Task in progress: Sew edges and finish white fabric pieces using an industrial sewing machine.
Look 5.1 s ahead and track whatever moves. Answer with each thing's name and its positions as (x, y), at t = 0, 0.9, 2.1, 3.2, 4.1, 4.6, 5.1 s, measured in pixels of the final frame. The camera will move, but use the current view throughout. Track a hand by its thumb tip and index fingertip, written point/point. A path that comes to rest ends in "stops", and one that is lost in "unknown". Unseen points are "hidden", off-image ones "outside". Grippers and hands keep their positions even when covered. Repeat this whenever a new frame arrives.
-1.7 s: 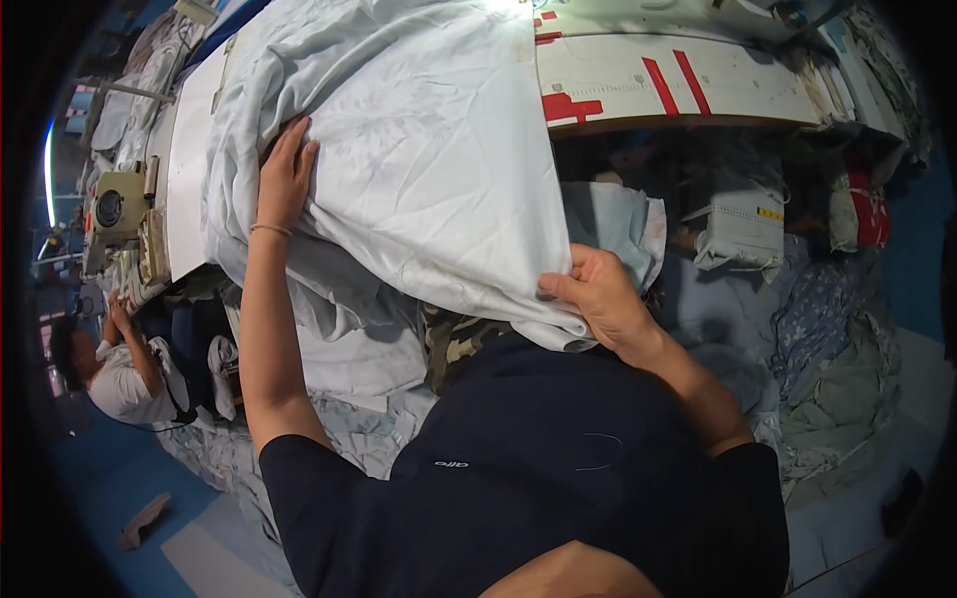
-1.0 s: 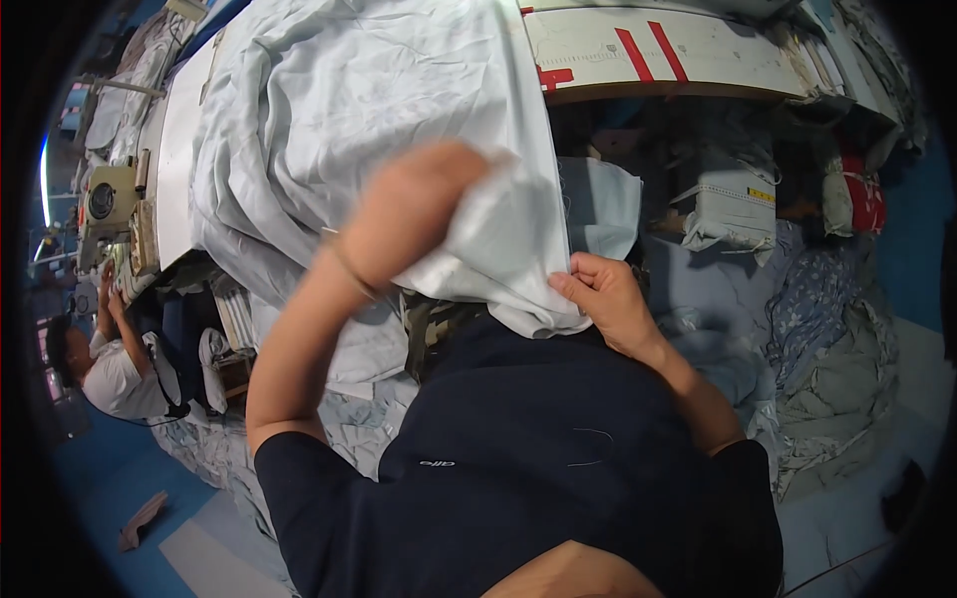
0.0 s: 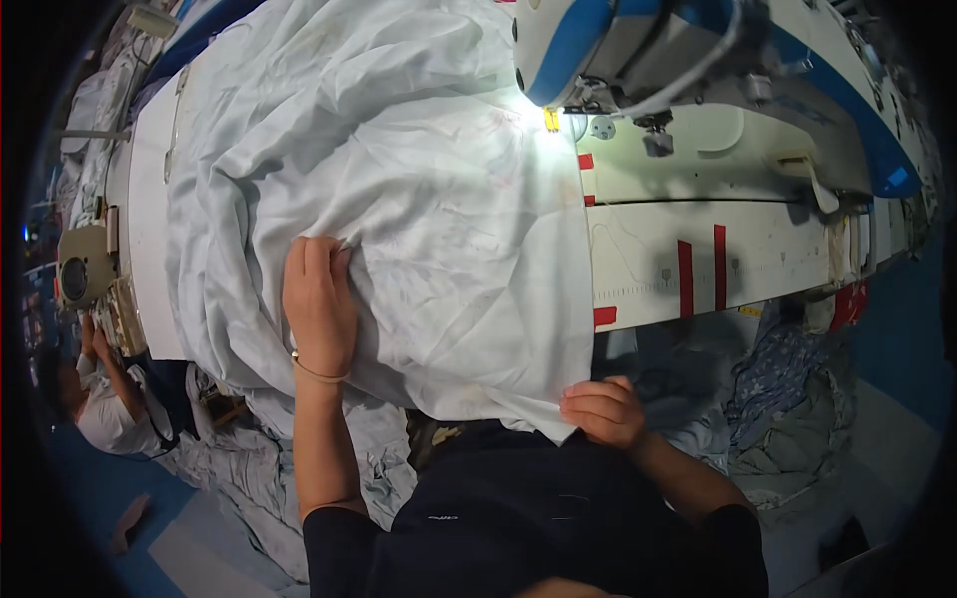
large white fabric sheet: (404, 224) (404, 215) (325, 301) (391, 348) (405, 345) (397, 215) (395, 209)
left hand: (340, 256)/(335, 252) (343, 66)/(335, 60) (215, 139)/(218, 138) (307, 317)/(299, 313) (529, 447)/(553, 436) (366, 246)/(366, 234) (357, 130)/(359, 118)
right hand: (572, 413)/(568, 413) (587, 256)/(570, 258) (512, 503)/(502, 462) (546, 437)/(536, 408) (572, 403)/(559, 406) (579, 397)/(566, 396) (592, 321)/(575, 321)

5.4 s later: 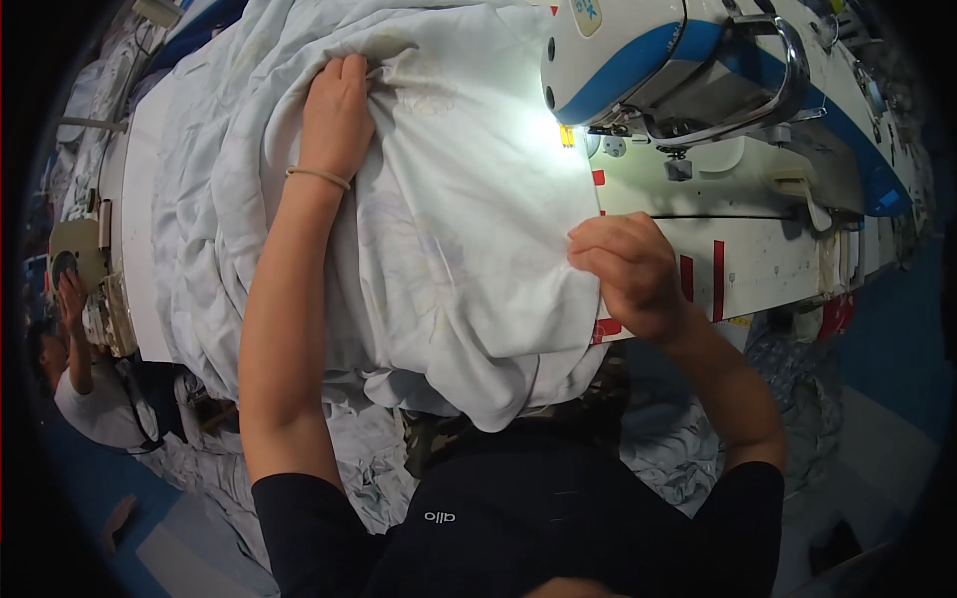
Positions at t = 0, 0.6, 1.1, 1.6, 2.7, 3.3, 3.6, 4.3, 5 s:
large white fabric sheet: (404, 224) (381, 265) (387, 310) (397, 348) (399, 395) (326, 402) (323, 369) (315, 407) (312, 439)
left hand: (363, 83)/(364, 72) (323, 223)/(299, 202) (200, 167)/(203, 148) (342, 278)/(314, 217) (443, 444)/(464, 433) (350, 427)/(346, 414) (347, 396)/(340, 388) (340, 426)/(338, 421) (377, 454)/(375, 456)
right hand: (607, 265)/(585, 265) (617, 234)/(606, 190) (527, 452)/(516, 420) (538, 455)/(520, 439) (531, 470)/(520, 456) outside outside outside (392, 435)/(375, 430)

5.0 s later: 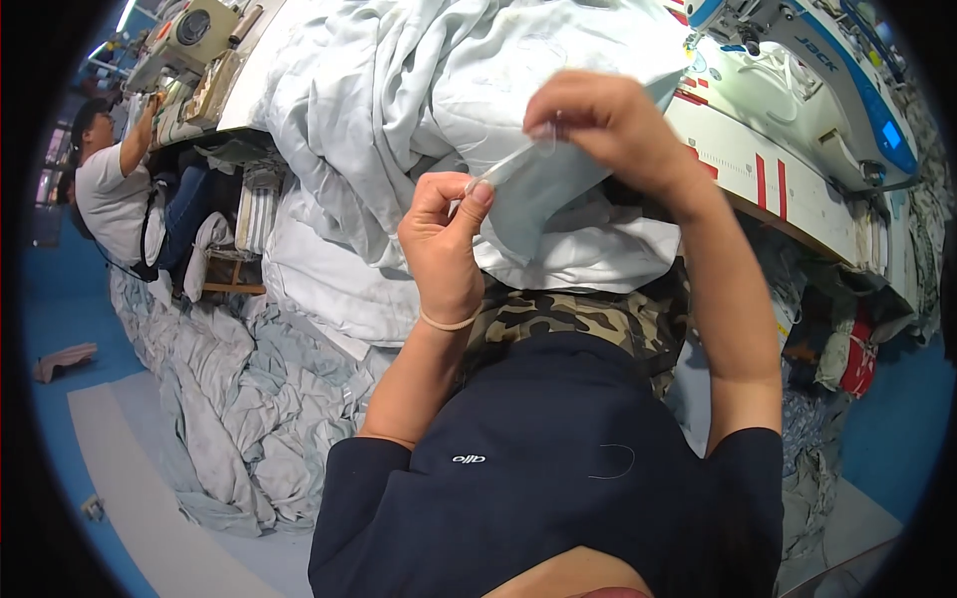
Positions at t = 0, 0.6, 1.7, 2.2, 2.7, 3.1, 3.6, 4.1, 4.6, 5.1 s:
large white fabric sheet: (449, 120) (480, 152) (542, 135) (553, 137) (549, 94) (563, 74) (569, 63) (555, 47) (544, 36) (563, 19)
left hand: (487, 188)/(480, 196) (560, 281)/(575, 264) (607, 195)/(618, 187) (728, 341)/(756, 336) (471, 87)/(464, 87) (501, 36)/(494, 32) outside outside outside (667, 103)/(682, 82)
right hand: (543, 130)/(535, 113) (631, 163)/(624, 146) (653, 320)/(647, 314) (655, 333)/(655, 321) (640, 329)/(644, 327) (670, 285)/(670, 280) (698, 210)/(691, 203) (705, 144)/(695, 131) (702, 100)/(694, 90) (710, 119)/(694, 97)

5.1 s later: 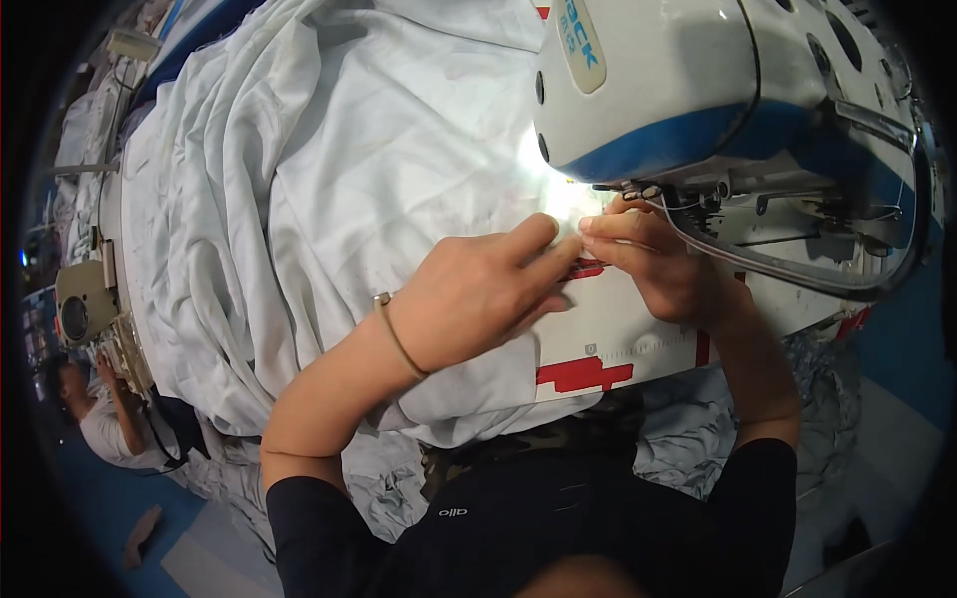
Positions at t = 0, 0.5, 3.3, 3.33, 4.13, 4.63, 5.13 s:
large white fabric sheet: (351, 224) (351, 213) (359, 289) stops
left hand: (547, 303)/(566, 255) (538, 272)/(563, 225) (382, 319)/(359, 270) (374, 332)/(352, 285) (564, 267)/(577, 209) (458, 184)/(440, 123) (527, 286)/(556, 245)
right hand: (626, 257)/(594, 252) (626, 237)/(594, 219) (527, 422)/(518, 392) (535, 434)/(523, 403) (653, 392)/(644, 385) (743, 195)/(736, 181) (645, 270)/(642, 262)

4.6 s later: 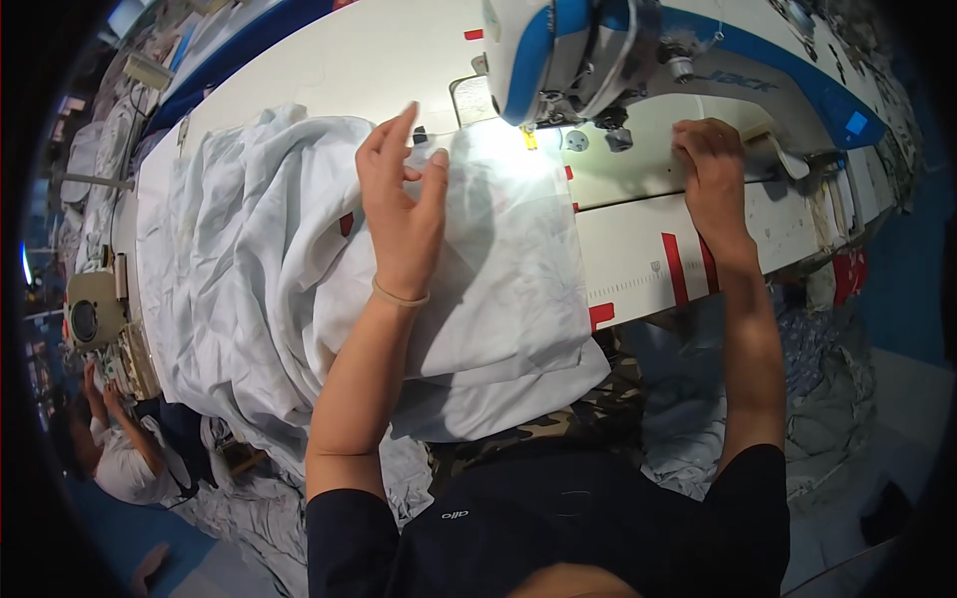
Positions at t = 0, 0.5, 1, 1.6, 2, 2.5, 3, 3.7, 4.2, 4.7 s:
narrow white ribbon strip: hidden (673, 178) (561, 215) (488, 159) (433, 168) (405, 172) (398, 177) (404, 177) (408, 172) (415, 186)
left hand: (440, 160)/(423, 113) (500, 224)/(516, 182) (528, 228)/(545, 201) (429, 175)/(439, 131) (531, 215)/(530, 158) (531, 215)/(531, 157) (524, 213)/(530, 156) (544, 238)/(538, 168) (545, 233)/(537, 161) (545, 241)/(540, 169)
right hand: (688, 148)/(677, 137) (604, 214)/(600, 206) (572, 226)/(565, 219) (572, 154)/(577, 127) (589, 151)/(592, 135) (636, 123)/(646, 97) (636, 122)/(647, 103) (650, 110)/(667, 107) (601, 136)/(602, 116) (607, 141)/(614, 112)

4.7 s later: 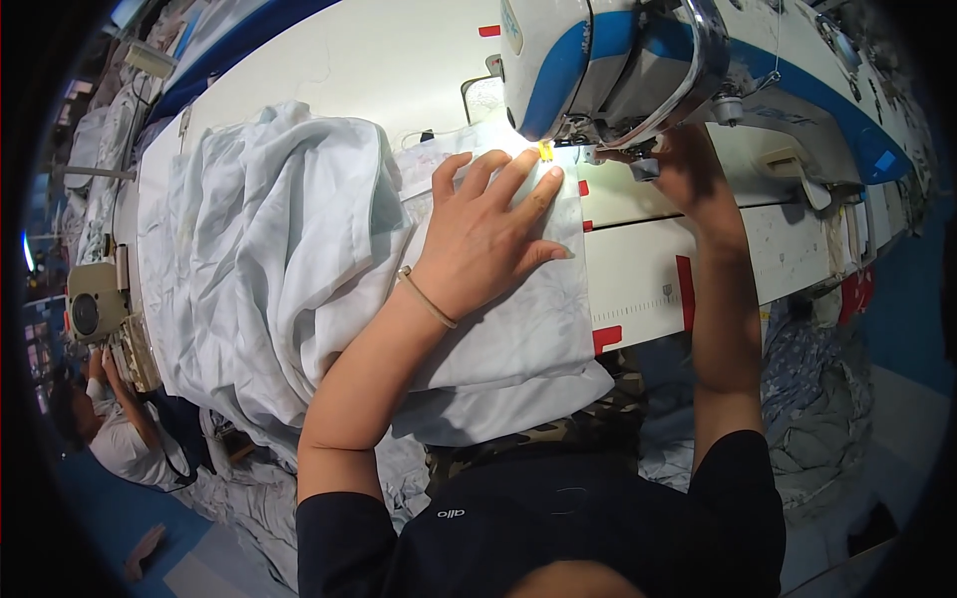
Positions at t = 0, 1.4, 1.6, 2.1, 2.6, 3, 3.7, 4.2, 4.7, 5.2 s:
large white fabric sheet: (366, 277) (385, 319) (385, 311) (370, 322) (374, 332) (375, 329) (384, 295) (400, 277) (404, 266) (398, 239)
narrow white ribbon strip: (422, 190) hidden hidden hidden hidden hidden (437, 144) hidden hidden hidden
left hand: (555, 256)/(554, 181) (569, 479)/(575, 450) (570, 480)/(560, 461) (503, 492)/(487, 467) (544, 517)/(558, 509) (576, 484)/(580, 473) (366, 307)/(363, 305) (361, 197)/(355, 198) (350, 124)/(344, 126) (347, 82)/(341, 79)
right hand: (626, 153)/(635, 123) (559, 515)/(551, 493) (598, 444)/(590, 417) (547, 455)/(533, 441) (577, 471)/(584, 467) (604, 453)/(599, 444) (592, 433)/(582, 432) (603, 386)/(591, 389) (592, 298)/(578, 297) (595, 203)/(569, 202)

